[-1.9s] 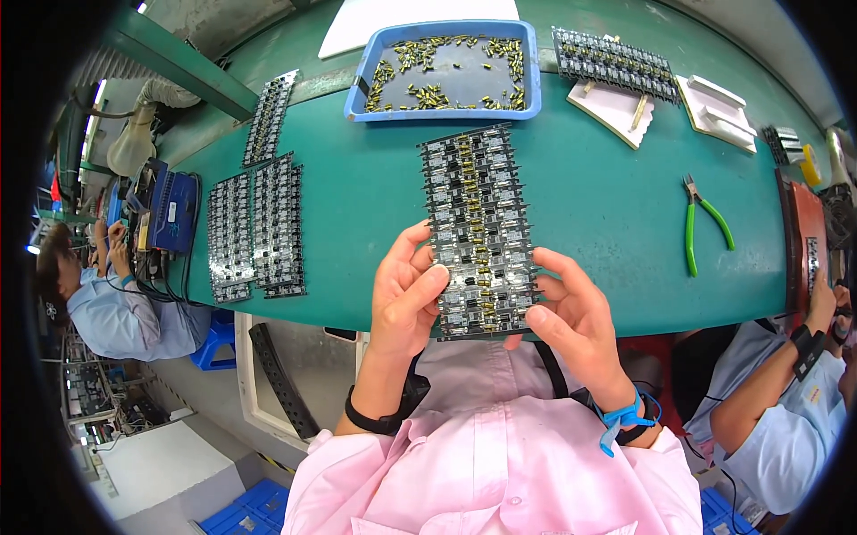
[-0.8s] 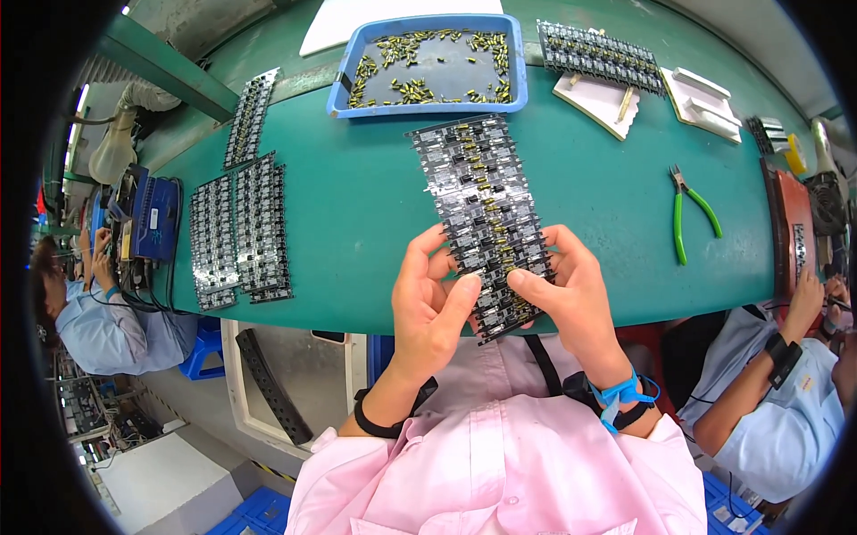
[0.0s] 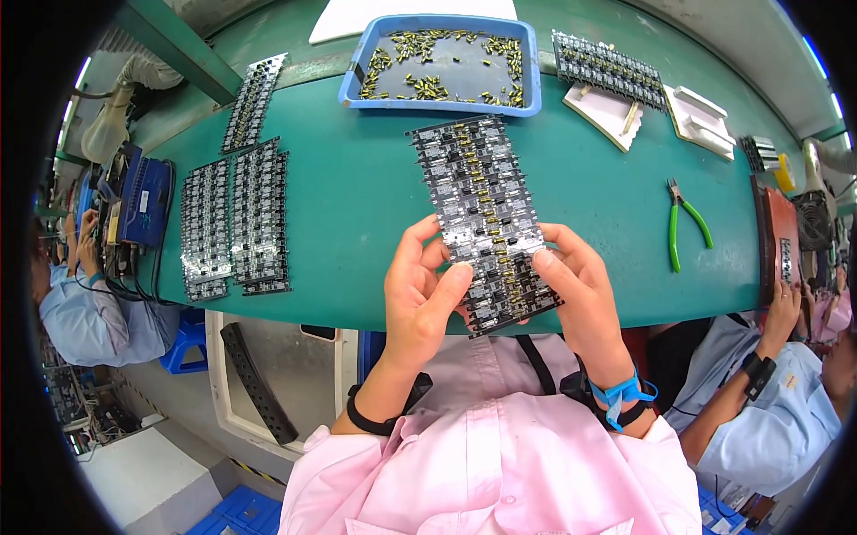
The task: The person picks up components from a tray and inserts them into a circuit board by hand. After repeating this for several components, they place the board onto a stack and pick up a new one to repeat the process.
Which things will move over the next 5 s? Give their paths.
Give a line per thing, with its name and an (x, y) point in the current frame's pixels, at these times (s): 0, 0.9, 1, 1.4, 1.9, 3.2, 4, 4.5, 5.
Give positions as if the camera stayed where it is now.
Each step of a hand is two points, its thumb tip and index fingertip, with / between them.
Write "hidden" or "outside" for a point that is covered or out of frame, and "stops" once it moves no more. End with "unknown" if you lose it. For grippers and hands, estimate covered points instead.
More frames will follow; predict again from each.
black circuit board panel filled with capacitors: (483, 221) (477, 218) (479, 217) (480, 215) (561, 195) (707, 118) stops
left hand: (468, 263)/(449, 215) (444, 252)/(436, 206) (445, 252)/(437, 206) (451, 251)/(439, 206) (469, 261)/(465, 213) unknown
right hand: (541, 253)/(522, 235) (545, 295)/(525, 252) (548, 297)/(530, 261) (553, 296)/(542, 284) (621, 275)/(608, 263) (731, 163)/(726, 163) (715, 237)/(706, 258) (512, 321)/(517, 340) (515, 317)/(517, 334)

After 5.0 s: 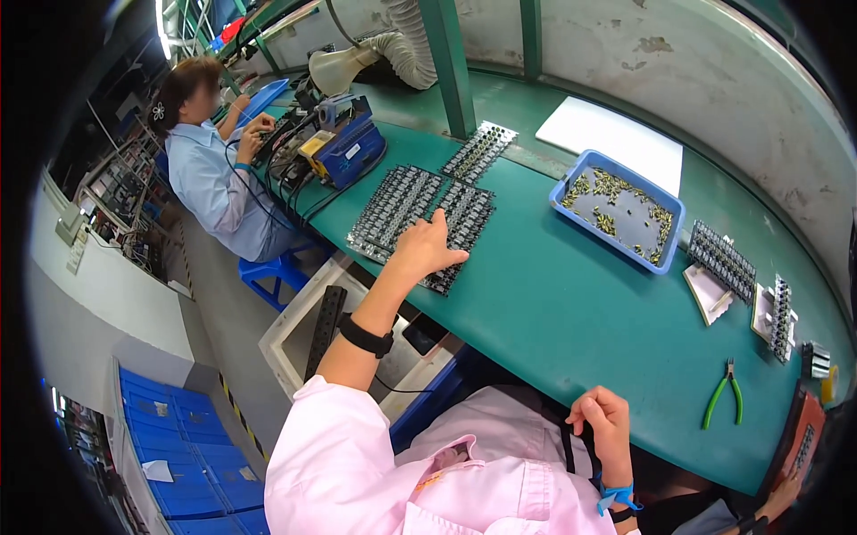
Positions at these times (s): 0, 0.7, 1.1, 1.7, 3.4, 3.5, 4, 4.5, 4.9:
black circuit board panel: (455, 234) (609, 315) (613, 333) (609, 362) (623, 351) (619, 335) (602, 329) (591, 333) (600, 328)
left hand: (464, 258)/(437, 216) (582, 362)/(587, 295) (589, 377)/(597, 321) (591, 354)/(594, 336) (602, 351)/(633, 328) (594, 329)/(612, 310) (575, 307)/(564, 315) (558, 321)/(545, 330) (572, 321)/(563, 335)
right hand: (587, 399)/(580, 413) (640, 374)/(640, 356) (629, 359)/(629, 342) (640, 383)/(641, 370) (626, 374)/(619, 388) (629, 366)/(621, 378) (612, 354)/(609, 358) (601, 379)/(600, 379) (624, 373)/(618, 372)

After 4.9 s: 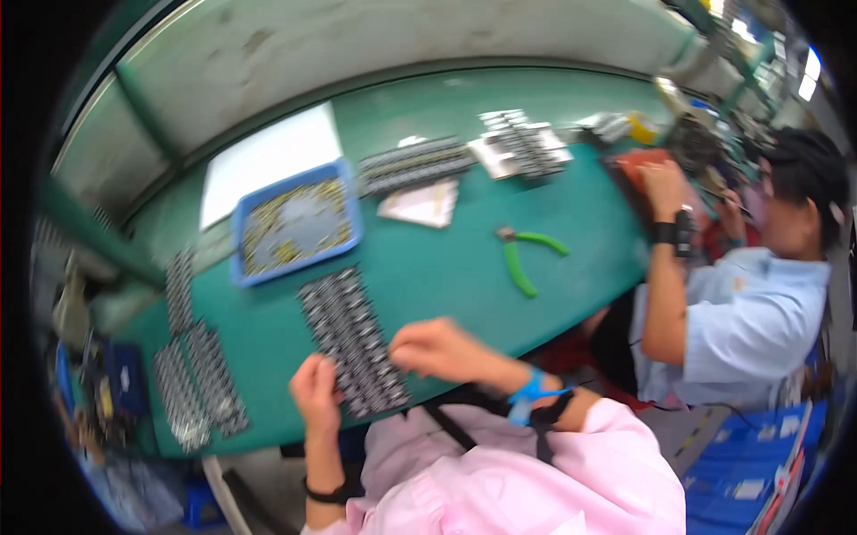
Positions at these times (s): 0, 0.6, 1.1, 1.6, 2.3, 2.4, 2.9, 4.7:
black circuit board panel: (352, 341) (304, 359) (328, 343) (324, 335) (331, 341) (356, 349) (354, 369) (381, 369)
left hand: (327, 361)/(334, 376) (293, 386)/(302, 395) (318, 369)/(329, 375) (312, 346)/(326, 353) (317, 357)/(332, 362) (335, 365)/(347, 371) (339, 381)/(342, 395) (377, 384)/(372, 394)
right hand: (401, 356)/(401, 356) (300, 234)/(303, 228) (303, 216)/(308, 211) (297, 175)/(295, 177) (378, 307)/(380, 308) (396, 323)/(398, 327) (395, 352)/(393, 356) (380, 307)/(381, 305)

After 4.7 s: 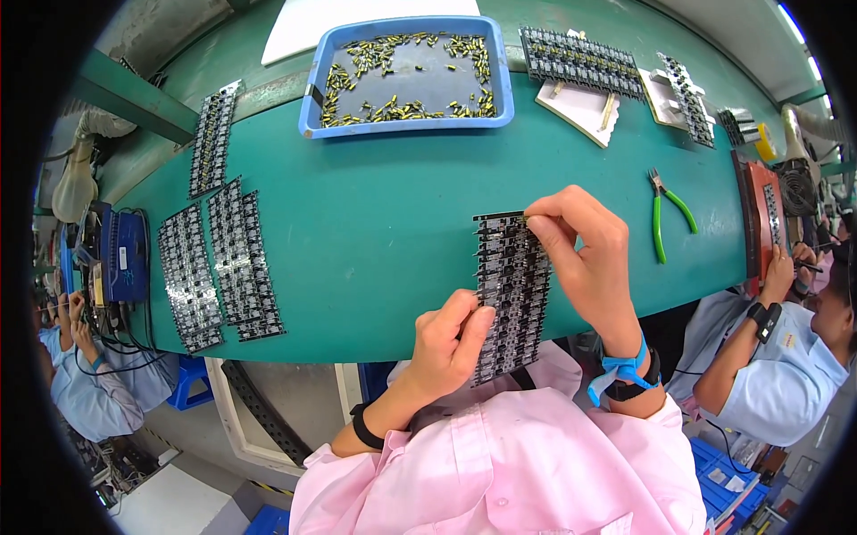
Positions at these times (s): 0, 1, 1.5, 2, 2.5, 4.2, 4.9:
black circuit board panel: (510, 297) (512, 305) (500, 304) (430, 289) (435, 280) (499, 277) (499, 278)
left hand: (489, 310)/(477, 322) (487, 313)/(474, 328) (468, 305)/(457, 324) (395, 295)/(391, 313) (402, 284)/(400, 303) (479, 291)/(466, 307) unknown
right hand: (540, 218)/(542, 216) (532, 236)/(526, 231) (524, 213)/(513, 215) (407, 99)/(407, 86) (407, 52)/(406, 55) (517, 208)/(518, 203) (512, 209)/(512, 207)

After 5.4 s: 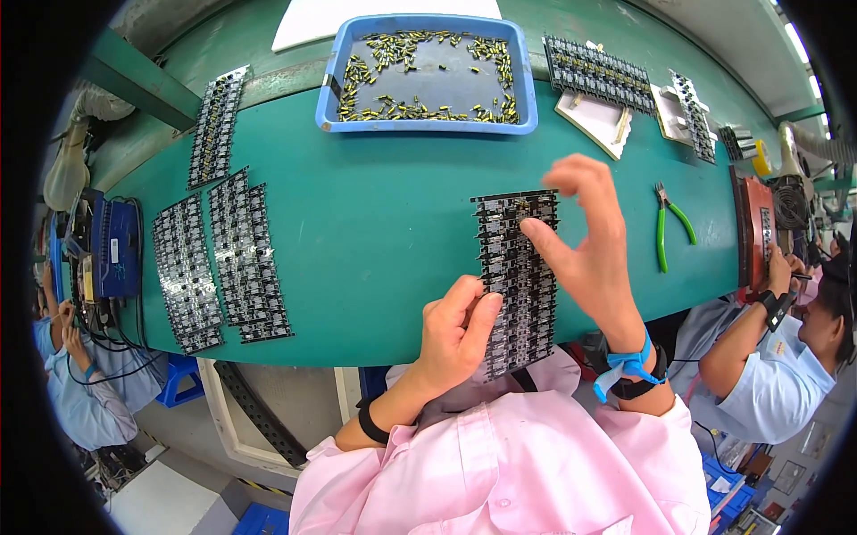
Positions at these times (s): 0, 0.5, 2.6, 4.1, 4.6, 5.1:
black circuit board panel: (517, 284) (518, 284) (454, 275) (509, 280) stops
left hand: (496, 296)/(483, 313) (490, 293)/(477, 311) (424, 283)/(417, 306) (491, 299)/(477, 312) stops
right hand: (541, 210)/(550, 182) (530, 220)/(531, 195) (386, 89)/(386, 84) (532, 240)/(530, 233) (533, 239)/(535, 234) (534, 238)/(542, 241)

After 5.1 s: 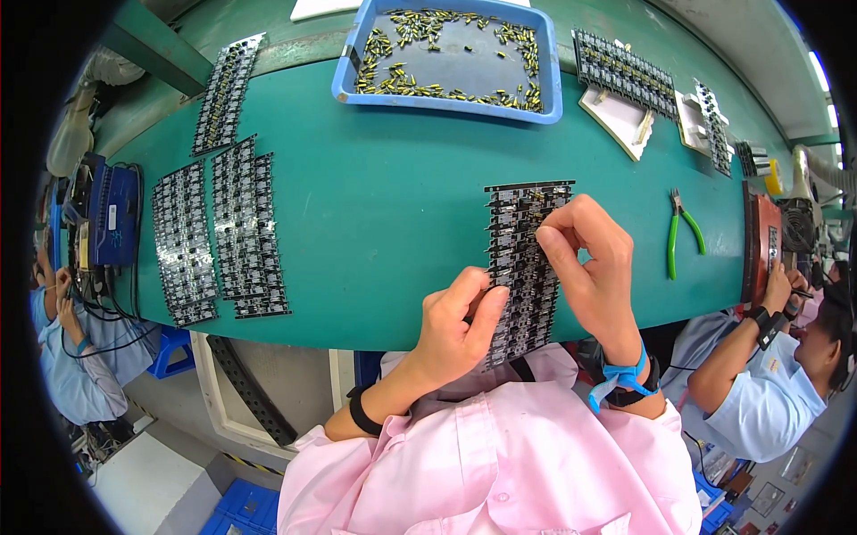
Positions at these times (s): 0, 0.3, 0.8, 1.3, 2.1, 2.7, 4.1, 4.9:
black circuit board panel: (525, 273) (523, 273) (521, 274) (518, 276) (471, 263) (464, 264) hidden (528, 273)
left hand: (503, 292)/(488, 301) (501, 291)/(487, 304) (499, 290)/(485, 303) (494, 291)/(479, 304) (440, 265)/(435, 285) (431, 269)/(424, 287) unknown
right hand: (551, 231)/(559, 235) (545, 234)/(556, 236) (541, 238)/(549, 235) (540, 230)/(567, 177) (535, 117)/(530, 107) (503, 57)/(508, 55) (556, 258)/(558, 252) (552, 256)/(559, 258)

